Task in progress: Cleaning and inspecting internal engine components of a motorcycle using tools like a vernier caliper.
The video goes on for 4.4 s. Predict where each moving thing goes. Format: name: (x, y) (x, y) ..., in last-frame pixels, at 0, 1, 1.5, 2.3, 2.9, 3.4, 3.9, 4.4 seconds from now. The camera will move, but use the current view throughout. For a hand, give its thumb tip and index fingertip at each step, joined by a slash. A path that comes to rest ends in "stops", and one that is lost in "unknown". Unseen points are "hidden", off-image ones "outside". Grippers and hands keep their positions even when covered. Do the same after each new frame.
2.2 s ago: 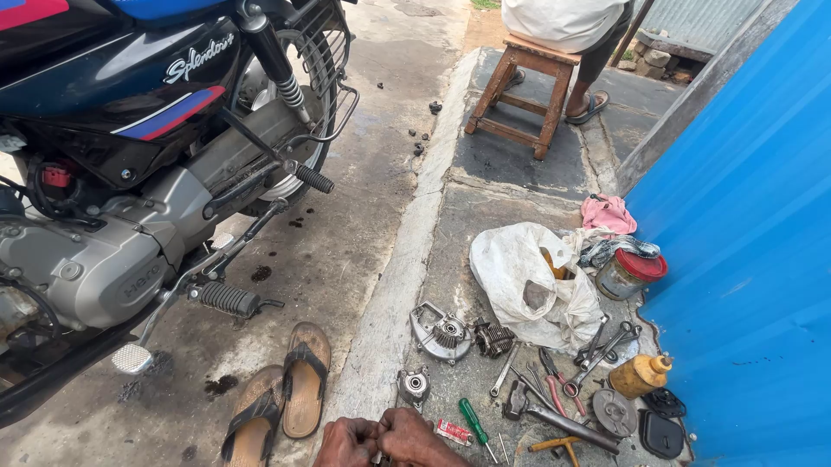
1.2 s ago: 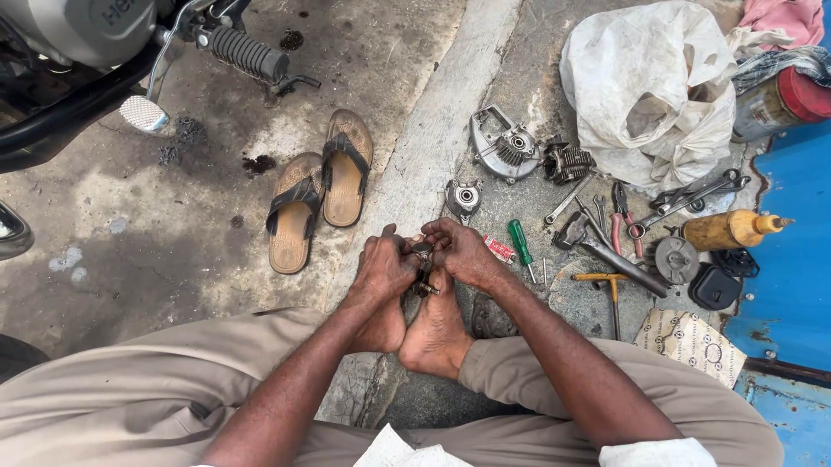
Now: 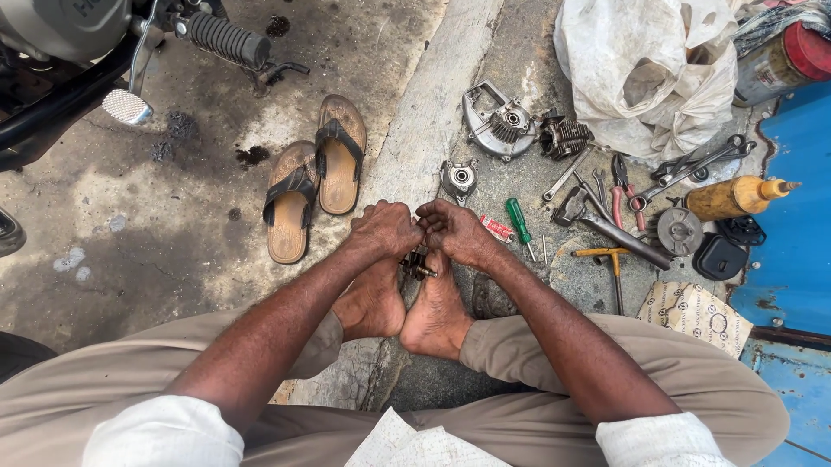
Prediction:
left hand: (412, 237)/(401, 231) (406, 240)/(402, 247) (409, 240)/(409, 241) (413, 242)/(412, 234) (416, 241)/(410, 228) (419, 240)/(421, 231) (419, 234)/(406, 233) (429, 242)/(405, 225)

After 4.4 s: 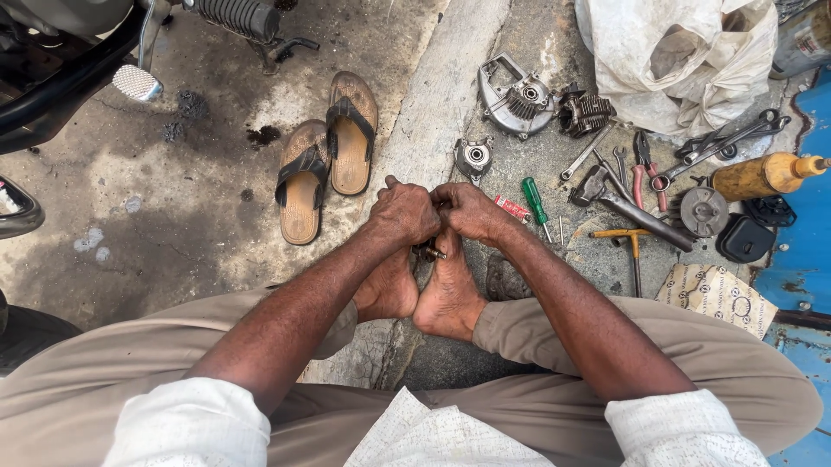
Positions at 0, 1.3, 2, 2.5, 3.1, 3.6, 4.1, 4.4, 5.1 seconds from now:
crankshaft with piston: (430, 243) (426, 239) (421, 227) (416, 225) (428, 219) (433, 219) (438, 214) (443, 213) (444, 216)
left hand: (436, 220)/(412, 203) (425, 221)/(414, 217) (435, 232)/(409, 198) (434, 231)/(413, 215) (432, 231)/(423, 199) (432, 231)/(427, 201) (442, 225)/(430, 200) (449, 225)/(433, 197) (447, 233)/(437, 199)
right hand: (439, 217)/(429, 202) (426, 214)/(418, 208) (417, 220)/(424, 208) (420, 221)/(432, 210) (448, 212)/(442, 206) (450, 211)/(444, 204) (454, 221)/(452, 193) (456, 223)/(453, 187) (457, 222)/(449, 198)

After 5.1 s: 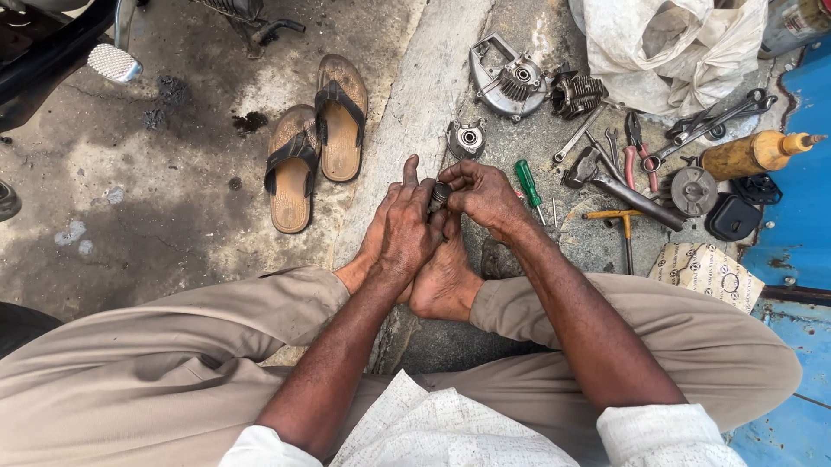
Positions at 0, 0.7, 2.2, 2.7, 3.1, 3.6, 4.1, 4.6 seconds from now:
crankshaft with piston: (438, 200) (435, 201) (425, 221) (429, 222) (430, 222) (430, 224) (435, 246) (435, 246)
thin metal pick: hidden hidden (447, 139) (448, 147) (447, 150) (446, 153) (445, 169) (443, 187)
left hand: (440, 217)/(430, 182) (438, 212)/(428, 181) (444, 189)/(434, 174) (441, 195)/(431, 181) (438, 196)/(428, 184) (438, 187)/(426, 183) (450, 187)/(441, 186) (471, 169)/(467, 177)
right hand: (450, 205)/(442, 181) (451, 211)/(447, 185) (442, 206)/(445, 188) (440, 206)/(448, 185) (444, 207)/(451, 182) (445, 200)/(447, 183) (470, 194)/(467, 182) (519, 209)/(520, 199)

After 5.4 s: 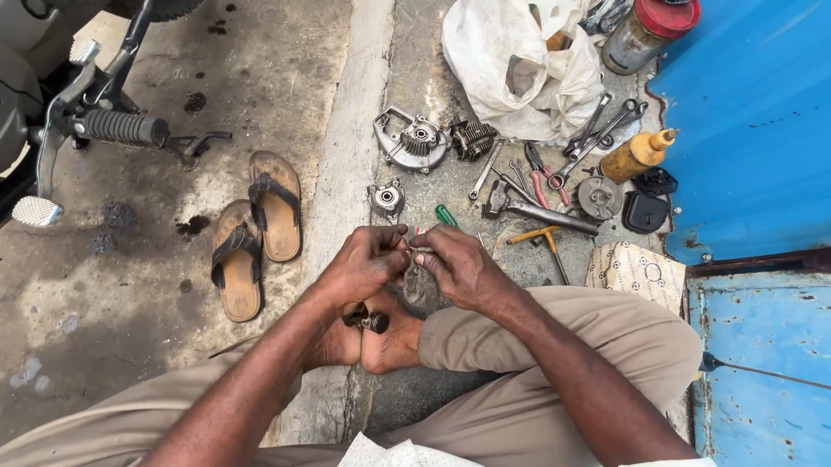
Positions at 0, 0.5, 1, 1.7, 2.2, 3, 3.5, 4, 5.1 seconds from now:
crankshaft with piston: (365, 318) (365, 318) (355, 293) (507, 196) (447, 196) stops
thin metal piston ring: (408, 263) (360, 187) (317, 233) (349, 303) (322, 307) (290, 311) (291, 319) (293, 327) (276, 321)
dirty grey rag: (423, 288) (424, 257) (380, 307) (489, 218) (397, 309) (322, 334) (289, 298) (327, 353) (320, 324)
thin metal pick: (415, 249) (424, 263) (433, 276) stops
left hand: (399, 254)/(402, 254) (349, 196)/(345, 169) (300, 232)/(307, 235) (349, 301)/(358, 304) (381, 321)/(382, 325) (283, 319)/(278, 319) (292, 339)/(292, 349) (280, 336)/(284, 340) (282, 344)/(288, 343)
right hand: (420, 257)/(415, 242) (452, 230)/(443, 228) (371, 300)/(375, 269) (507, 182)/(500, 190) (409, 320)/(395, 290) (336, 321)/(333, 307) (304, 345)/(288, 312) (337, 333)/(329, 323) (344, 306)/(342, 300)

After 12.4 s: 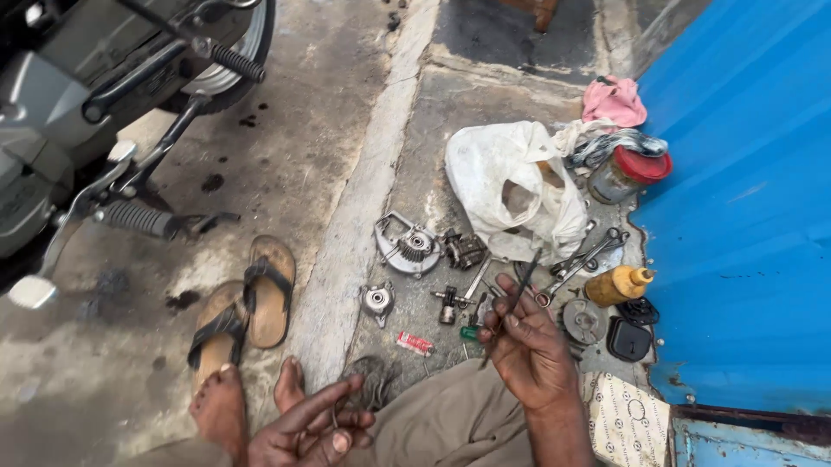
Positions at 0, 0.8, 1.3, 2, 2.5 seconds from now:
hacksaw blade: (510, 309) outside outside outside (429, 446)
right hand: (512, 314)/(506, 281) outside outside outside/(374, 449) (382, 457)/(385, 436)

